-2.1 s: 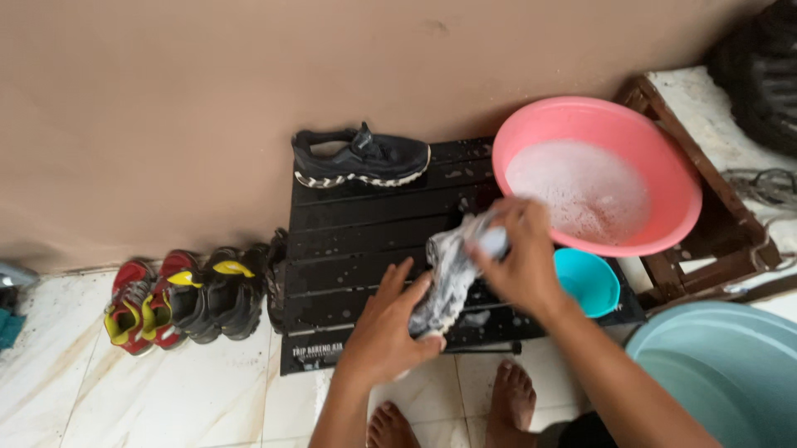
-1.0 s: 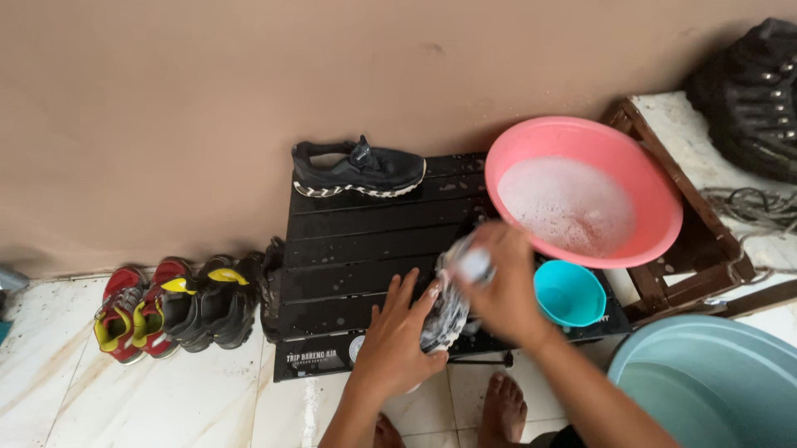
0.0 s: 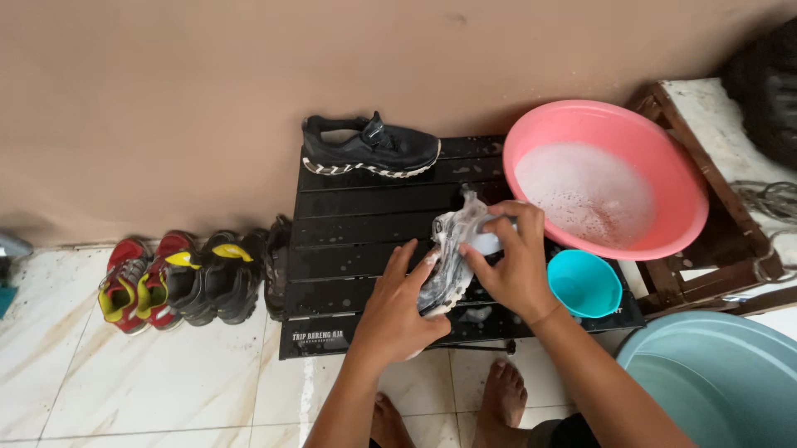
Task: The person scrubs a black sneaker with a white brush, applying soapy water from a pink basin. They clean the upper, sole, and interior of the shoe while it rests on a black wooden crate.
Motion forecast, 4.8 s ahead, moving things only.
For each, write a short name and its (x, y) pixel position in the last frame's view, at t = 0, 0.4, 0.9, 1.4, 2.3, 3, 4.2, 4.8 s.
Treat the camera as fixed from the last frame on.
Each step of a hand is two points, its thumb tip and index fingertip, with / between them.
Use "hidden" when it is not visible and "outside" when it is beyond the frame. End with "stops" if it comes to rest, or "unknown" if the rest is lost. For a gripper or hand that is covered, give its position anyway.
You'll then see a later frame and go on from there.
black sneaker with patterned white sole: (453, 258) (464, 251) (460, 258) (459, 258) (458, 260) (459, 251) (473, 257) (476, 250)
white scrub brush: (486, 243) (466, 284) (485, 256) (497, 238) (493, 248) (477, 280) (497, 295) (513, 290)
left hand: (443, 325)/(439, 256) (445, 329)/(438, 260) (452, 335)/(444, 260) (456, 329)/(446, 260) (453, 354)/(439, 265) (448, 341)/(434, 259) (501, 346)/(454, 277) (494, 330)/(436, 286)
right hand: (463, 252)/(485, 239) (450, 306)/(465, 294) (464, 269)/(483, 244) (475, 249)/(493, 228) (471, 261)/(495, 249) (458, 309)/(476, 286) (487, 322)/(493, 301) (502, 319)/(508, 290)

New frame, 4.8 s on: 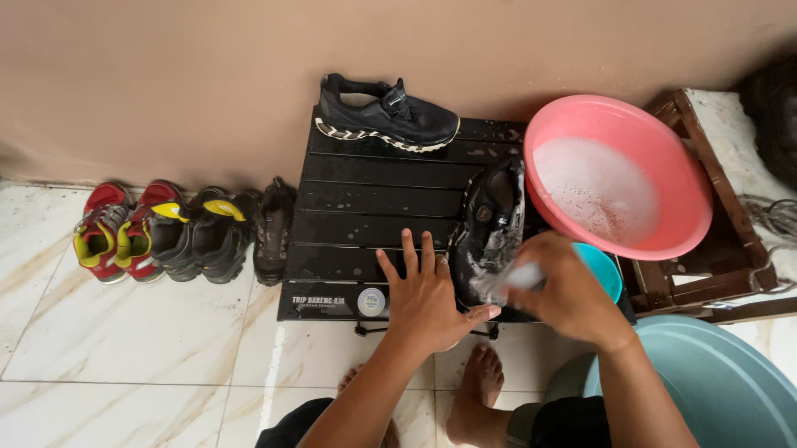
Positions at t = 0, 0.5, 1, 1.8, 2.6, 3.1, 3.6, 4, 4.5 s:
black sneaker with patterned white sole: (488, 234) (490, 233) (463, 217) (472, 228) (470, 226) (471, 227) (471, 226) (478, 228) (482, 230)
white scrub brush: (519, 277) (519, 254) (477, 258) (545, 224) (471, 251) (495, 228) (485, 228) (448, 277) (441, 283)
left hand: (498, 314)/(441, 265) (500, 318)/(443, 276) (440, 297)/(409, 220) (453, 304)/(439, 221) (429, 303)/(442, 224) (419, 302)/(445, 223) (415, 298)/(441, 220) (415, 306)/(440, 222) (416, 309)/(434, 209)
right hand: (504, 304)/(514, 277) (503, 259)/(517, 254) (464, 278)/(478, 263) (523, 257)/(541, 223) (460, 270)/(467, 246) (478, 245)/(496, 219) (461, 244)/(475, 220) (433, 303)/(438, 283) (424, 304)/(437, 287)

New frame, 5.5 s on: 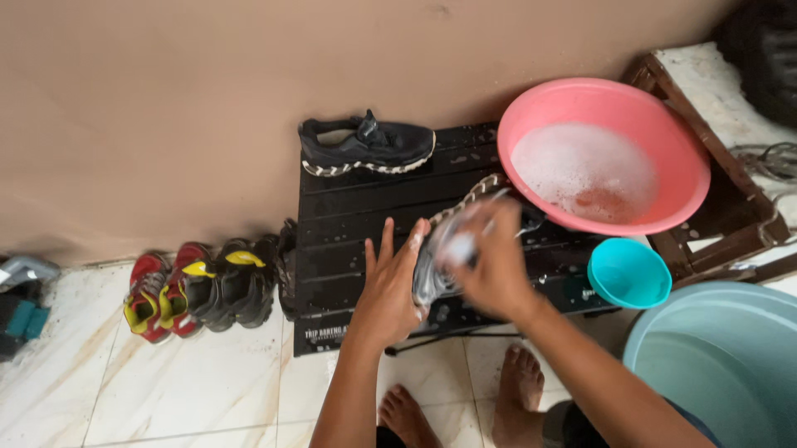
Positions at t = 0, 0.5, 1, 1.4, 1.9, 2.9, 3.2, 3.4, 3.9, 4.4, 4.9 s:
white scrub brush: (458, 248) (465, 234) (452, 258) (430, 300) (457, 260) (490, 224) (496, 223) (487, 230) (458, 271) (456, 271) (475, 247)
left hand: (423, 315)/(422, 226) (426, 315)/(422, 226) (426, 316)/(425, 229) (426, 316)/(424, 229) (424, 315)/(428, 230) (437, 303)/(438, 240) (439, 307)/(442, 246) (447, 305)/(439, 244) (438, 298)/(442, 243) (436, 300)/(439, 255) (425, 308)/(430, 252)
right hand: (444, 264)/(459, 250) (447, 256)/(463, 242) (438, 274)/(453, 262) (414, 331)/(428, 315) (444, 274)/(459, 256) (474, 242)/(498, 231) (479, 237)/(504, 226) (466, 244)/(489, 228) (436, 288)/(457, 269) (439, 288)/(457, 266) (447, 263)/(479, 254)

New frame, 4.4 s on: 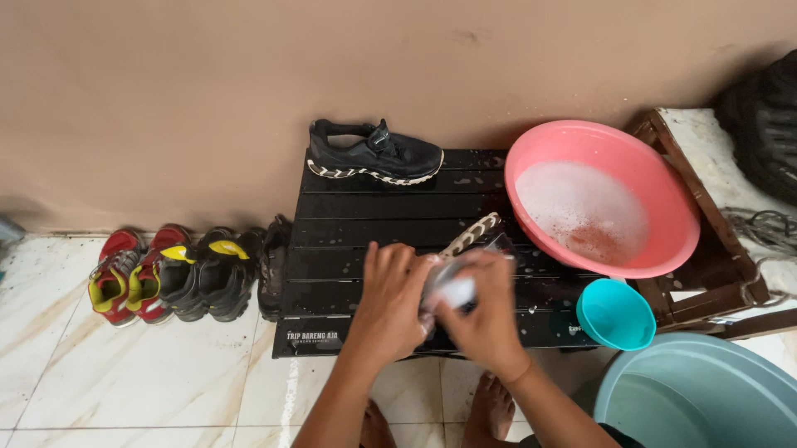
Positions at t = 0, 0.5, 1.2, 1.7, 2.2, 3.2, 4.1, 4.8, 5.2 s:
black sneaker with patterned white sole: (463, 268) (453, 269) (449, 262) (452, 259) (450, 256) (425, 250) (428, 249) (437, 265) (437, 265)
white scrub brush: (453, 290) (487, 268) (500, 255) (503, 255) (498, 263) (438, 289) (394, 261) (471, 272) (502, 275)
left hand: (428, 317)/(438, 272) (416, 323)/(429, 268) (419, 315)/(429, 267) (418, 308)/(432, 268) (415, 310)/(428, 270) (434, 335)/(389, 271) (448, 326)/(391, 272) (457, 345)/(398, 288) (465, 331)/(405, 277)
right hand: (434, 306)/(455, 286) (445, 281)/(478, 276) (465, 269)/(492, 265) (460, 275)/(481, 269) (455, 285)/(474, 280) (413, 327)/(436, 304) (425, 285)/(419, 263) (479, 298)/(480, 274) (439, 256)/(446, 252)

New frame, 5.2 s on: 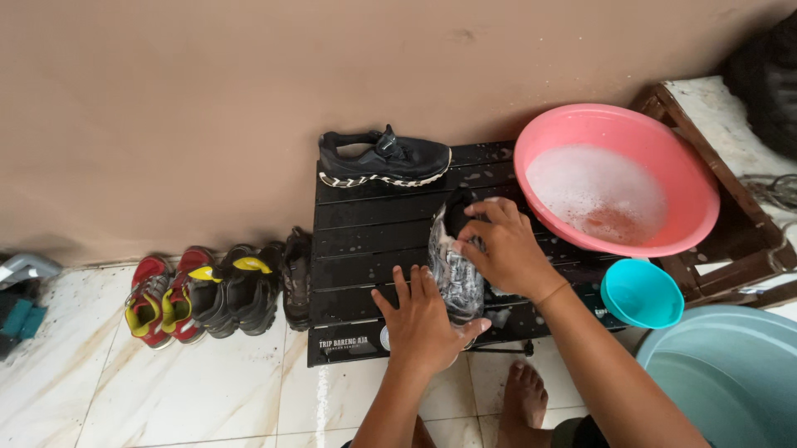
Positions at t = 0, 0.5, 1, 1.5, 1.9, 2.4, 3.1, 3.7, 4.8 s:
black sneaker with patterned white sole: (457, 264) (455, 289) (445, 295) (449, 297) (449, 300) (451, 294) (449, 293) (446, 294) (453, 294)
white scrub brush: (502, 285) (502, 285) (502, 285) (502, 285) (502, 285) (502, 285) (504, 290) (468, 302) (497, 281)
left hand: (491, 326)/(426, 278) (456, 281)/(438, 246) (444, 274)/(444, 270) (441, 269)/(437, 270) (438, 268)/(434, 271) (432, 264)/(433, 266) (443, 277)/(449, 271) (433, 269)/(442, 267) (442, 273)/(448, 271)
right hand: (458, 255)/(464, 250) (460, 262)/(464, 261) (467, 279)/(466, 267) (468, 283)/(459, 272) (473, 295)/(458, 261) (457, 288)/(454, 251) (496, 318)/(490, 243) (444, 340)/(450, 268) (445, 328)/(479, 262)

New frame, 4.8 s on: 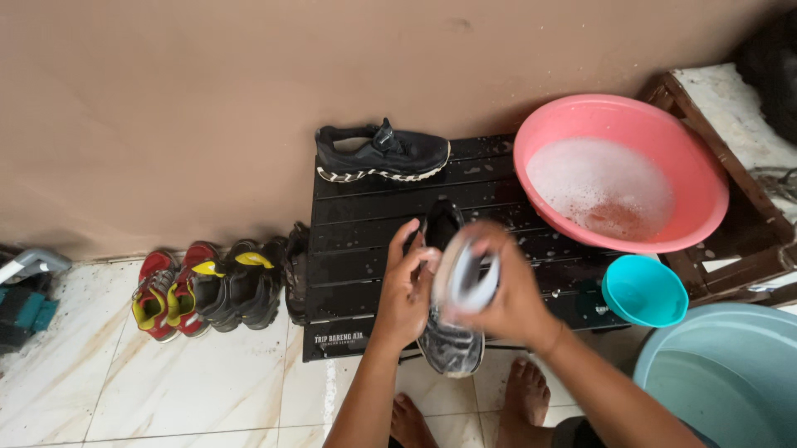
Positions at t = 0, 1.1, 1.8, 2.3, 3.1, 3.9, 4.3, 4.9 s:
black sneaker with patterned white sole: (448, 289) (455, 288) (453, 283) (458, 283) (458, 280) (447, 262) (455, 265) (456, 266)
white scrub brush: (468, 276) (470, 277) (475, 268) (467, 273) (510, 251) (491, 239) (506, 232) (473, 259)
left hand: (437, 267)/(443, 266) (434, 262)/(442, 261) (433, 264)/(439, 260) (456, 297)/(442, 271) (473, 320)/(453, 279) (443, 325)/(433, 269) (435, 333)/(432, 274) (438, 334)/(433, 276)
right hand: (438, 324)/(474, 257) (448, 317)/(475, 281) (449, 313)/(480, 263) (441, 306)/(472, 246) (485, 281)/(519, 226) (468, 265)/(501, 225) (481, 252)/(514, 215) (452, 289)/(479, 242)

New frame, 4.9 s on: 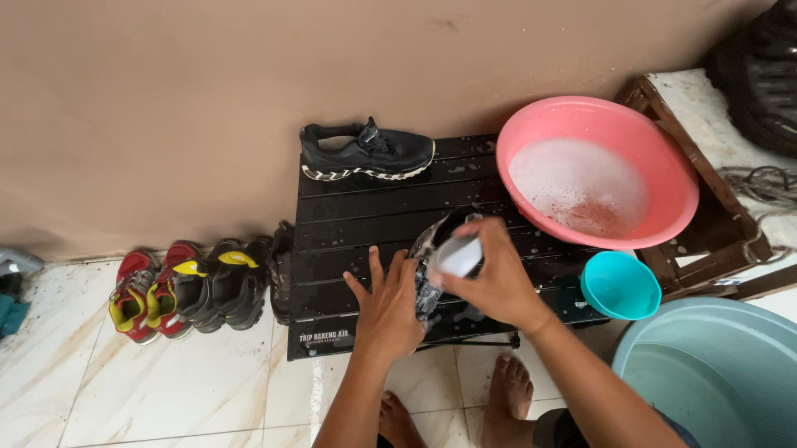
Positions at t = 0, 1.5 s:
white scrub brush: (456, 256) (474, 229)
right hand: (435, 286)/(461, 240) (454, 254)/(483, 211)

